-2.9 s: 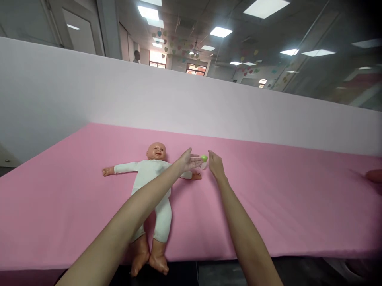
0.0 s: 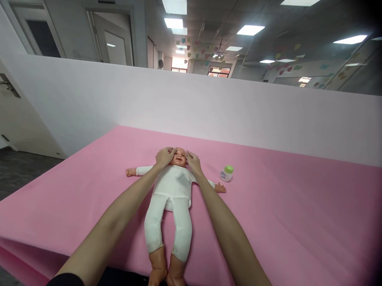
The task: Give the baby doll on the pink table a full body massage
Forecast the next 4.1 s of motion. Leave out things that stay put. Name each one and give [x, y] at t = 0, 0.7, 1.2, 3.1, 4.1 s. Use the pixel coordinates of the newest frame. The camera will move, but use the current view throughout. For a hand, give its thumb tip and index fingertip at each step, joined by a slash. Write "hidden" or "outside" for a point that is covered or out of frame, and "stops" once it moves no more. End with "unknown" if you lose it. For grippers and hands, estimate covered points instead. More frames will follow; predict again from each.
left hand: [176, 148]/[175, 150] [175, 151]/[174, 150] [175, 150]/[174, 153] [174, 150]/[174, 153] [174, 164]/[174, 151]

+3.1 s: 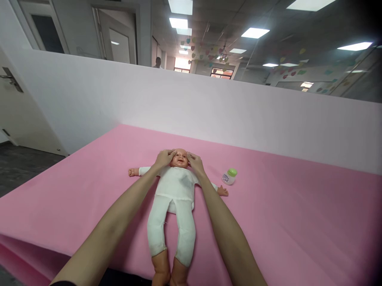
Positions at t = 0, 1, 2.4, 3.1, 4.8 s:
left hand: [178, 152]/[177, 154] [177, 165]/[177, 153] [180, 166]/[175, 155] [174, 164]/[175, 153] unknown

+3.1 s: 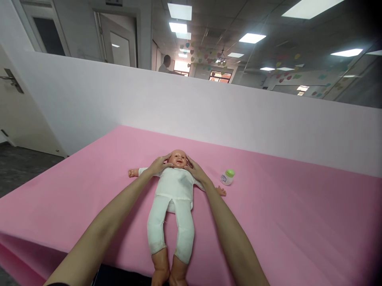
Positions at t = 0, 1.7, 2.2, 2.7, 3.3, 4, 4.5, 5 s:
right hand: [183, 165]/[185, 153] [211, 178]/[222, 175] [219, 175]/[217, 179] [217, 172]/[214, 171] [195, 180]/[192, 176] [226, 173]/[222, 176] [177, 191]/[176, 189] [222, 173]/[218, 173]

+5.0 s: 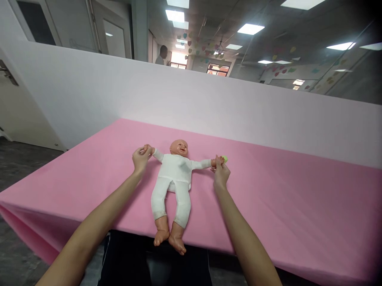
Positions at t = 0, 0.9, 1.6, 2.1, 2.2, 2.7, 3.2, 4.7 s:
left hand: [152, 148]/[150, 150] [175, 165]/[176, 167] [139, 155]/[139, 156] [169, 153]/[169, 151] [175, 159]/[174, 160] [163, 153]/[163, 151] [140, 150]/[141, 153] [147, 146]/[147, 148]
right hand: [217, 158]/[214, 159] [179, 176]/[176, 173] [218, 166]/[218, 170] [195, 162]/[194, 159] [182, 171]/[180, 170] [202, 162]/[201, 159] [220, 163]/[217, 167] [217, 158]/[215, 160]

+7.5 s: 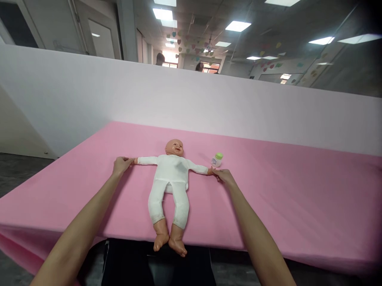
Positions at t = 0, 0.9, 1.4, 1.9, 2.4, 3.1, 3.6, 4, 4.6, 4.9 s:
left hand: [133, 160]/[129, 161] [210, 151]/[215, 154] [208, 144]/[218, 146] [188, 146]/[198, 140] [166, 158]/[167, 154] [149, 163]/[148, 155] [168, 160]/[168, 152] [169, 163]/[166, 156] [148, 163]/[145, 155] [159, 159]/[160, 153]
right hand: [210, 168]/[216, 176] [220, 162]/[215, 153] unknown

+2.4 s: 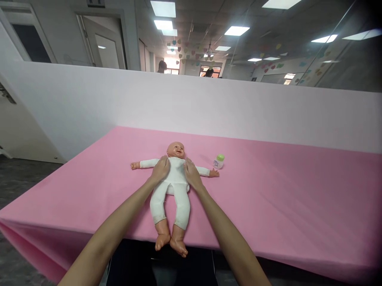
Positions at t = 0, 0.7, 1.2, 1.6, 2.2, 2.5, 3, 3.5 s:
left hand: [168, 160]/[169, 156] [151, 166]/[151, 158] [170, 162]/[170, 154] [171, 166]/[168, 159] [151, 165]/[148, 158] [162, 161]/[162, 155] [171, 166]/[167, 160] [156, 166]/[152, 159]
right hand: [184, 163]/[184, 158] [195, 171]/[200, 166] [182, 161]/[184, 154] [180, 166]/[181, 161] [198, 171]/[202, 167] [192, 163]/[194, 157] [181, 168]/[182, 162] [195, 172]/[198, 167]

